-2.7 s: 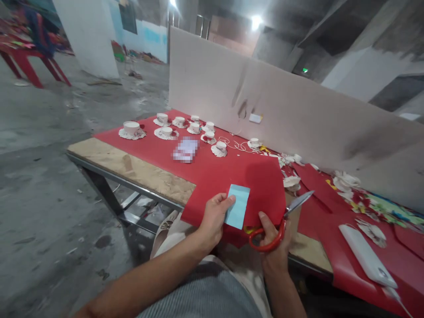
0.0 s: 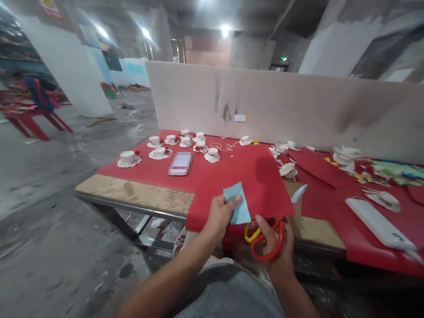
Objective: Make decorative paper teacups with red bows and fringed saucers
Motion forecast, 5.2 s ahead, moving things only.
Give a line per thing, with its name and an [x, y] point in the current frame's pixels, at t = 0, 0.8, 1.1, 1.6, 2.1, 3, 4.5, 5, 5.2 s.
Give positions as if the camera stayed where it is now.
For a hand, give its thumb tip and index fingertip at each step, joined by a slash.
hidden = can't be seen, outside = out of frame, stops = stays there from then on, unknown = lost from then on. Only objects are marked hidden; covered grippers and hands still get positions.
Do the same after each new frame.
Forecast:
red and yellow handled scissors: [277, 226] [285, 258] [277, 260] [275, 255] [277, 254] [286, 255] hidden [297, 268] [287, 265]
light blue paper rectangle: [237, 203] [236, 184] [236, 185] [240, 189] [248, 197] [239, 188] [257, 208] [246, 195] [248, 195]
large red paper sheet: [240, 184] [248, 177] [251, 175] [256, 175] [262, 186] [246, 179] [252, 189] [240, 189] [235, 196]
left hand: [245, 197]/[244, 198] [246, 177]/[243, 180] [245, 177]/[245, 178] [250, 182]/[248, 183] [253, 189]/[249, 198] [248, 183]/[244, 183] [259, 194]/[264, 198] [250, 183]/[250, 184] [252, 183]/[252, 185]
right hand: [262, 219]/[266, 210] [276, 256]/[270, 249] [270, 263]/[265, 253] [266, 258]/[260, 246] [269, 255]/[264, 244] [274, 249]/[272, 239] unknown

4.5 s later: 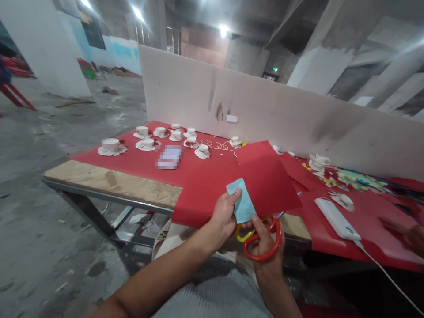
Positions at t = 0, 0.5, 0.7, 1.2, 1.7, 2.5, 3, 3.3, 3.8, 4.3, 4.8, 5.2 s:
red and yellow handled scissors: hidden [271, 253] [263, 251] [261, 247] [260, 245] [258, 244] [257, 241] [257, 242] [257, 240] stops
light blue paper rectangle: [242, 201] [232, 189] [234, 189] [236, 191] [236, 191] [237, 195] [240, 200] [240, 201] [241, 204] [241, 206] [241, 213] [239, 211]
large red paper sheet: [238, 184] [228, 184] [222, 190] [222, 191] [220, 191] [219, 191] [219, 192] [219, 192] [219, 193] [220, 194] [216, 194] [215, 192]
left hand: [245, 188]/[248, 193] [237, 178]/[237, 180] [239, 178]/[239, 181] [242, 180]/[240, 182] [242, 180]/[240, 183] [243, 183]/[241, 187] [246, 188]/[244, 191] [246, 189]/[244, 192] [247, 191]/[245, 193] [248, 194]/[246, 196] [248, 198]/[242, 200] [247, 198]/[243, 199]

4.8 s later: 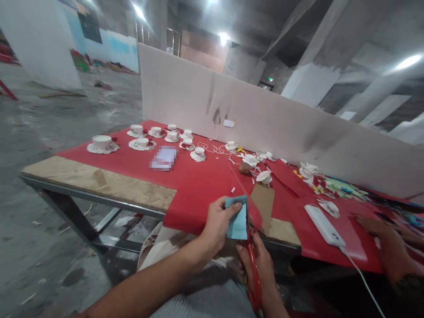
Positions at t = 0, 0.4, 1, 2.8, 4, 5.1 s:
red and yellow handled scissors: [251, 247] [251, 244] [252, 243] [240, 174] [236, 162] [241, 189]
light blue paper rectangle: [237, 218] [235, 217] [232, 218] [226, 162] [180, 157] [216, 157]
large red paper sheet: [212, 199] [211, 197] [204, 201] [222, 186] [216, 194] [245, 158]
left hand: [244, 204]/[238, 206] [243, 204]/[239, 204] [242, 206]/[240, 208] [230, 159]/[227, 161] [187, 153]/[183, 154] [219, 153]/[216, 152]
right hand: [237, 242]/[238, 237] [241, 242]/[241, 233] [241, 242]/[241, 237] [235, 166]/[235, 171] [236, 165]/[234, 162] [246, 182]/[246, 176]

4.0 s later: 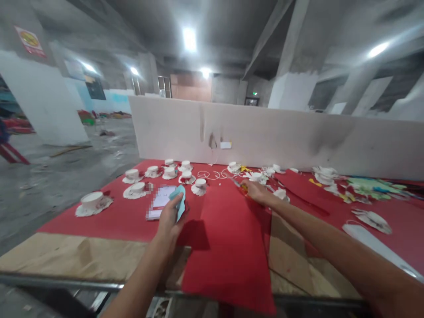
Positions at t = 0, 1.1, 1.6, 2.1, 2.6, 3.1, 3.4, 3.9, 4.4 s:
red and yellow handled scissors: [244, 187] [259, 219] [260, 216] stops
light blue paper rectangle: [179, 201] [222, 185] [224, 191] [225, 192] [226, 193] [226, 190] [224, 194] [225, 195] [227, 196]
large red paper sheet: [230, 237] [253, 183] stops
white paper teacup with fringed saucer: [280, 194] [280, 194] [277, 181] [274, 169] stops
left hand: [186, 194]/[182, 196] [222, 180]/[220, 180] [226, 186]/[223, 188] [225, 186]/[223, 188] [226, 184]/[224, 187] [222, 182]/[221, 187] [222, 184]/[220, 187] [225, 186]/[222, 188] [228, 187]/[226, 190]
right hand: [245, 192]/[242, 187] [262, 210]/[260, 201] unknown

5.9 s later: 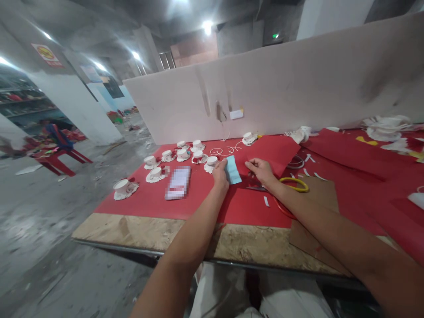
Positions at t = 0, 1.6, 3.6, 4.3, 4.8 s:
red and yellow handled scissors: [280, 190] [293, 161] hidden [244, 188] [270, 103]
small red paper rectangle: hidden hidden [139, 44] [113, 40] [202, 52]
left hand: [227, 159]/[227, 163] [230, 156]/[228, 163] [122, 46]/[133, 61] [90, 55]/[108, 52] [193, 57]/[198, 72]
right hand: [245, 163]/[248, 166] [287, 171]/[280, 159] unknown

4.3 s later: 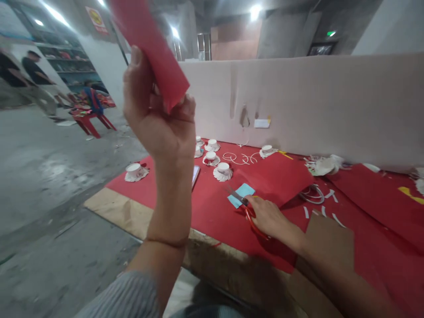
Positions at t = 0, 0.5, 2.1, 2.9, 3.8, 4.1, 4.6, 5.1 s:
red and yellow handled scissors: [249, 210] [311, 138] [280, 144] [281, 143] [278, 145] stops
small red paper rectangle: [152, 49] [248, 66] [266, 113] [266, 113] [265, 113] stops
left hand: [125, 61]/[144, 64] [237, 71]/[237, 87] [267, 102]/[266, 108] [269, 99]/[268, 105] [266, 101]/[269, 103] [265, 101]/[267, 104] [264, 100]/[268, 100] [263, 101]/[265, 104]
right hand: [252, 210]/[247, 203] [291, 139]/[291, 132] [266, 144]/[267, 136] [265, 143]/[269, 137] [266, 145]/[266, 136] [266, 147]/[266, 141] stops

